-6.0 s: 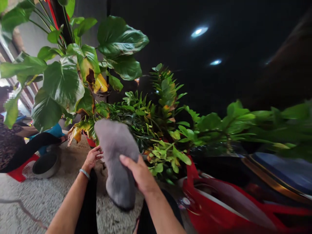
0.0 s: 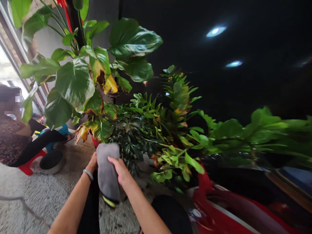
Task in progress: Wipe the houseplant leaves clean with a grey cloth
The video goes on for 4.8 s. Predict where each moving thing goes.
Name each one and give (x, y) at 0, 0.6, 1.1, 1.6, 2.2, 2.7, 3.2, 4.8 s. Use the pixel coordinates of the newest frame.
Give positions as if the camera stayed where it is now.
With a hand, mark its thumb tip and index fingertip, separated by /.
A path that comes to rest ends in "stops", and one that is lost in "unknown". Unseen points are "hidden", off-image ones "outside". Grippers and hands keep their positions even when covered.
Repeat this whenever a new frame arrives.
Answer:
grey cloth with yellow stripe: (108, 172) (115, 179) (131, 160) (144, 149) (127, 182) (127, 194) (144, 147) (133, 148)
right hand: (107, 158)/(107, 158) (112, 165)/(112, 165) (129, 155)/(128, 156) (144, 149)/(144, 149) (125, 183)/(127, 179) (138, 178)/(137, 175) (152, 155)/(150, 157) unknown

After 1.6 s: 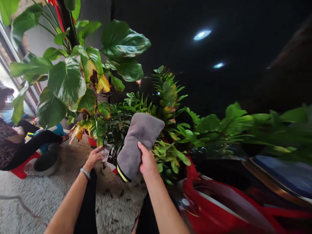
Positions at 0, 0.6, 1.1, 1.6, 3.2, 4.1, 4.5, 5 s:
grey cloth with yellow stripe: (136, 145) (121, 177) (120, 188) (136, 143) (125, 144) (117, 173) (100, 131) (94, 138)
left hand: (105, 155)/(104, 147) (115, 184)/(116, 167) (123, 194)/(121, 181) (135, 148)/(132, 142) (120, 150)/(120, 144) (118, 172)/(119, 169) (101, 137)/(98, 134) (92, 140)/(90, 137)
right hand: (136, 145)/(136, 145) (119, 178)/(121, 174) (131, 173)/(130, 170) (145, 151)/(143, 153) unknown

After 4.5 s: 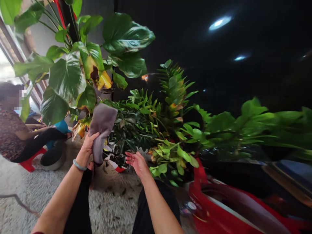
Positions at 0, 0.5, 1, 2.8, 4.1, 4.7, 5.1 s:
grey cloth with yellow stripe: (101, 129) (94, 136) (96, 152) (124, 159) (126, 153) (118, 157) (117, 170)
left hand: (101, 134)/(99, 131) (93, 137)/(91, 134) (94, 152)/(92, 145) (119, 161)/(121, 153) (120, 157)/(123, 152) (115, 160)/(117, 155) (120, 172)/(120, 168)
right hand: (130, 154)/(131, 152) (133, 151)/(134, 151) (132, 152)/(134, 153) (134, 157)/(136, 160) (134, 158)/(135, 160) stops

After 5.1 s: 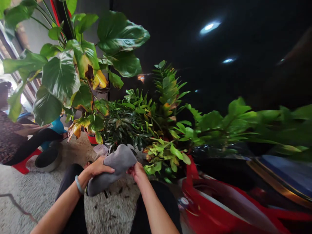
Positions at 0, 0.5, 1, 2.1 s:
grey cloth with yellow stripe: (113, 169) (102, 151) (93, 127) (104, 179)
left hand: (116, 172)/(115, 167) (104, 148)/(103, 145) (93, 128)/(93, 127) (106, 168)/(106, 169)

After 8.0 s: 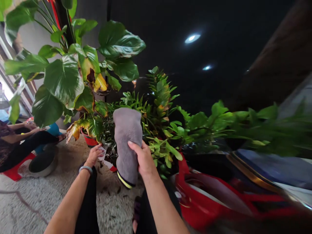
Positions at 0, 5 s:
grey cloth with yellow stripe: (128, 146) (125, 190)
right hand: (128, 144)/(128, 142) (132, 165)/(132, 163)

